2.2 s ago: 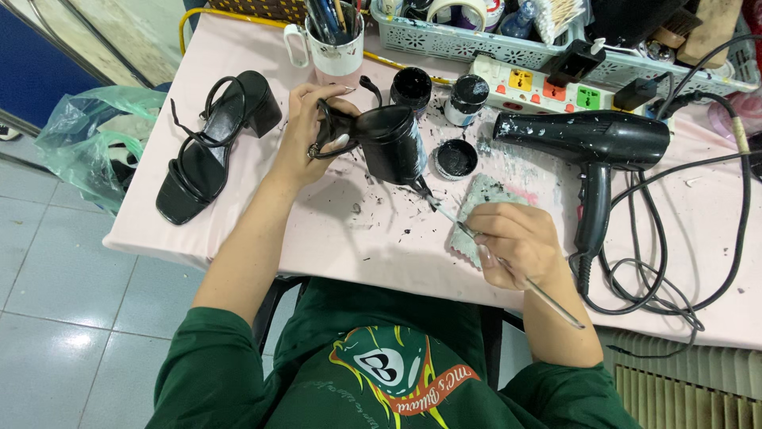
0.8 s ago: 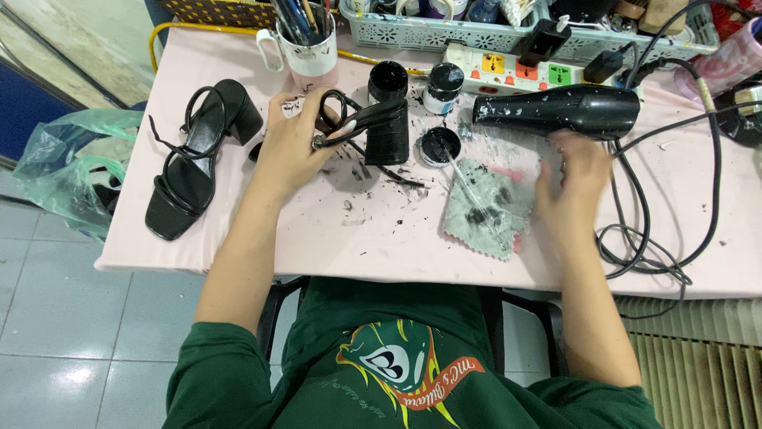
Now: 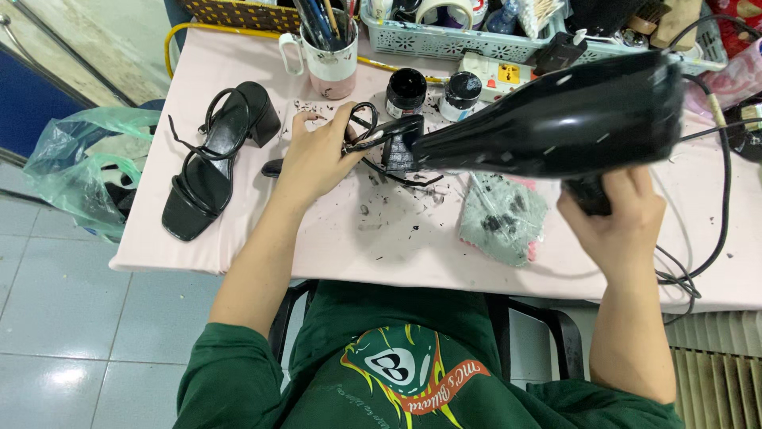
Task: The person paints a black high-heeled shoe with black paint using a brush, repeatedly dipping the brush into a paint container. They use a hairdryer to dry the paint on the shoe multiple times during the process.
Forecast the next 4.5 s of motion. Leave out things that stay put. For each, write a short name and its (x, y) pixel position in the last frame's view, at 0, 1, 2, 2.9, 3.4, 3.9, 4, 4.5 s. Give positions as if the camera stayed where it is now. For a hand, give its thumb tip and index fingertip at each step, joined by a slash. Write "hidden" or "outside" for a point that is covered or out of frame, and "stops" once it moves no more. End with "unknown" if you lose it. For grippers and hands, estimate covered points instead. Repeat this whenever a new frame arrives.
black high-heeled sandal: (363, 141) (364, 138) (363, 131) (364, 127) (364, 125) (365, 121) (366, 119) (376, 134)
black hairdryer: (571, 122) (564, 156) (605, 161) (598, 180) (568, 199) (605, 171) (621, 122) (578, 120)
left hand: (364, 151)/(355, 108) (367, 148)/(355, 102) (365, 141)/(351, 97) (364, 139)/(350, 89) (367, 134)/(351, 90) (365, 136)/(349, 84) (365, 135)/(351, 79) (363, 142)/(358, 95)
right hand: (564, 190)/(590, 169) (555, 192)/(579, 173) (579, 194)/(615, 177) (578, 183)/(631, 160) (591, 178)/(643, 154) (585, 181)/(631, 156) (604, 169)/(636, 151) (570, 169)/(599, 154)

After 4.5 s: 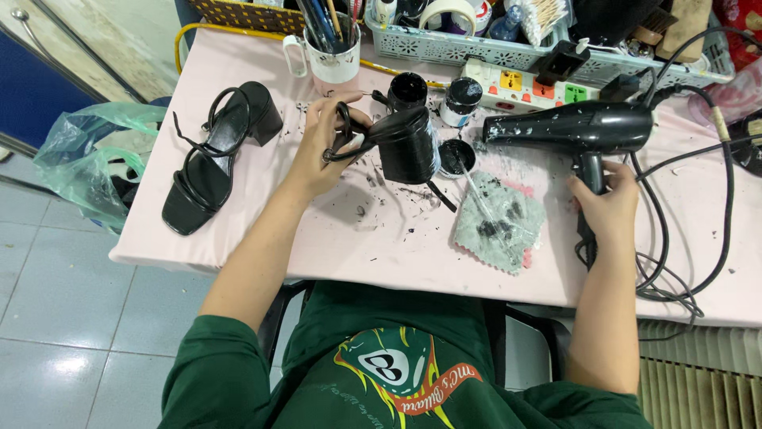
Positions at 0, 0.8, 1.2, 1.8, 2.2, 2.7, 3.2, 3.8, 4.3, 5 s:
black high-heeled sandal: (375, 136) (373, 135) (352, 123) (358, 140) stops
thin clear-handled paintbrush: (482, 203) (516, 193) (556, 138) (534, 152) (517, 144) (456, 162) (451, 185) (445, 180) (434, 185) (456, 172)
left hand: (362, 144)/(359, 97) (363, 140)/(359, 99) (352, 130)/(334, 86) (356, 144)/(347, 101) (361, 142)/(351, 111) stops
right hand: (571, 177)/(600, 163) (505, 192)/(513, 187) (558, 152)/(544, 137) (509, 159)/(512, 164) (496, 161)/(502, 164) (469, 193)/(473, 195) (439, 207)/(446, 200) (443, 200)/(451, 195) (426, 207)/(435, 200) (446, 186)/(454, 187)

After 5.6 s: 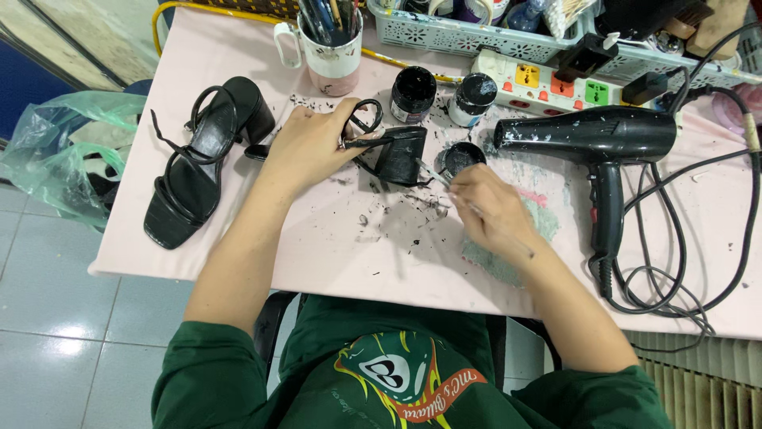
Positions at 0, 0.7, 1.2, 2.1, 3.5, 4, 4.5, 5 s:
black high-heeled sandal: (361, 143) (360, 144) (359, 143) (359, 143) (386, 155) (362, 166) (364, 169) (359, 159)
thin clear-handled paintbrush: (474, 209) (480, 206) (449, 216) (474, 193) (534, 159) stops
left hand: (364, 150)/(357, 109) (363, 152)/(354, 112) (363, 152)/(354, 110) (363, 153)/(355, 112) (383, 183)/(362, 117) (361, 193)/(370, 152) (352, 178)/(388, 149) (349, 161)/(375, 150)
right hand: (454, 195)/(465, 195) (450, 189)/(465, 192) (428, 203)/(441, 201) (448, 178)/(452, 183) (512, 155)/(521, 161) (517, 150)/(525, 156) stops

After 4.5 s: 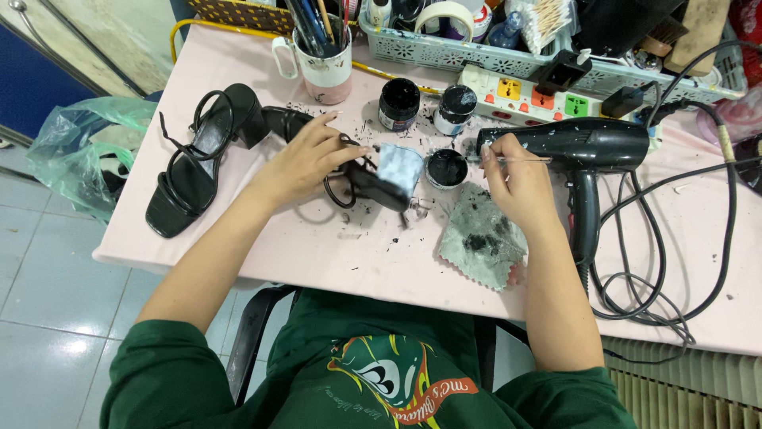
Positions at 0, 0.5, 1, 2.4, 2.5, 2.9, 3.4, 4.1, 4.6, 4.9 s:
black high-heeled sandal: (345, 167) (343, 159) (350, 156) (340, 141) stops
thin clear-handled paintbrush: (506, 161) (506, 159) (499, 164) (451, 192) (466, 189) (447, 176) (463, 170) stops
left hand: (335, 176)/(367, 148) (334, 161)/(358, 151) (335, 156)/(350, 150) (348, 151)/(348, 140) (347, 150)/(346, 138) (350, 147)/(343, 140) (356, 155)/(348, 146) stops
right hand: (484, 152)/(494, 159) (485, 152)/(490, 157) (478, 157)/(486, 163) (421, 186)/(435, 178) (430, 176)/(442, 173) (424, 170)/(435, 169) (433, 160)/(445, 165) (433, 164)/(443, 169) (429, 169)/(442, 172) (439, 161)/(450, 166)

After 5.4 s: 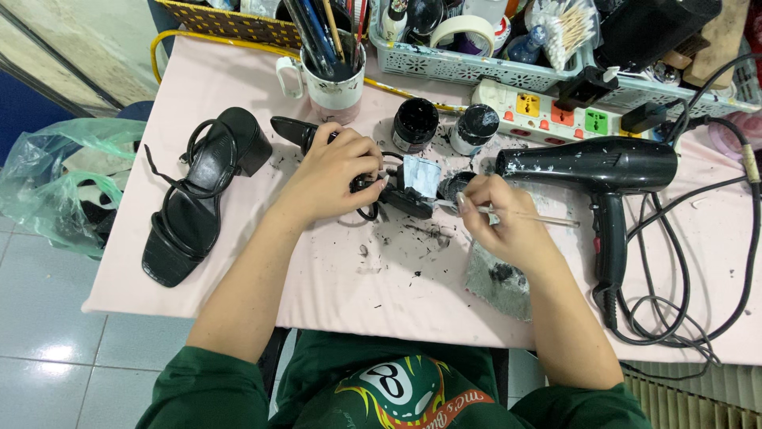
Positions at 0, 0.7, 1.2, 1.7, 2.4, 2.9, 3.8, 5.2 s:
thin clear-handled paintbrush: (500, 212) (501, 210) (510, 206) (510, 205) (517, 196) (518, 158) (484, 175) (499, 172)
right hand: (463, 206)/(478, 206) (464, 198)/(479, 209) (475, 191)/(487, 203) (474, 192)/(490, 197) (485, 182)/(494, 189) (478, 156)/(499, 157) (456, 179)/(472, 176) (460, 176)/(475, 175)

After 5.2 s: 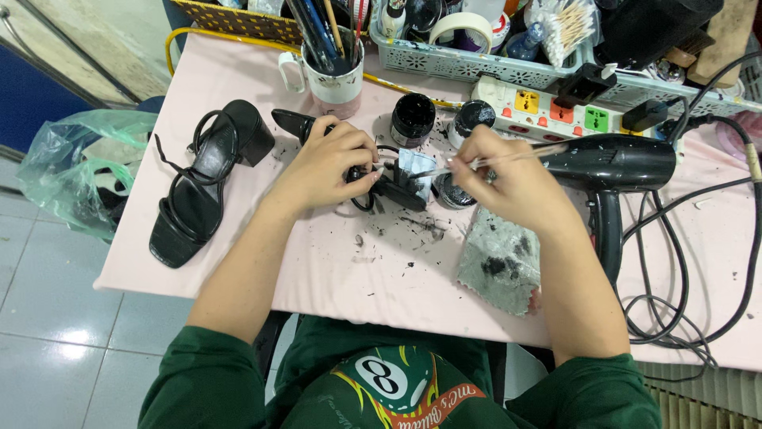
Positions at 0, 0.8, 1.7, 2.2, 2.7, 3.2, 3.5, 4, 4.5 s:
black high-heeled sandal: (360, 167) (360, 166) (360, 165) (359, 166) (354, 162) (354, 163) (355, 161) (358, 159) (361, 151)
thin clear-handled paintbrush: (488, 162) (505, 202) (486, 169) (487, 168) (488, 178) (474, 196) (465, 191) (516, 169) (507, 173)
left hand: (375, 182)/(363, 174) (373, 177)/(362, 174) (375, 176)/(365, 172) (374, 175)/(362, 173) (369, 171)/(357, 169) (366, 171)/(355, 170) (367, 170)/(357, 170) (362, 168)/(348, 169) (361, 124)/(353, 161)
right hand: (451, 165)/(466, 165) (474, 190)/(486, 198) (444, 165)/(461, 172) (461, 159)/(474, 166) (462, 167)/(474, 174) (440, 188)/(453, 187) (444, 178)/(457, 185) (501, 152)/(508, 162) (486, 156)/(496, 166)

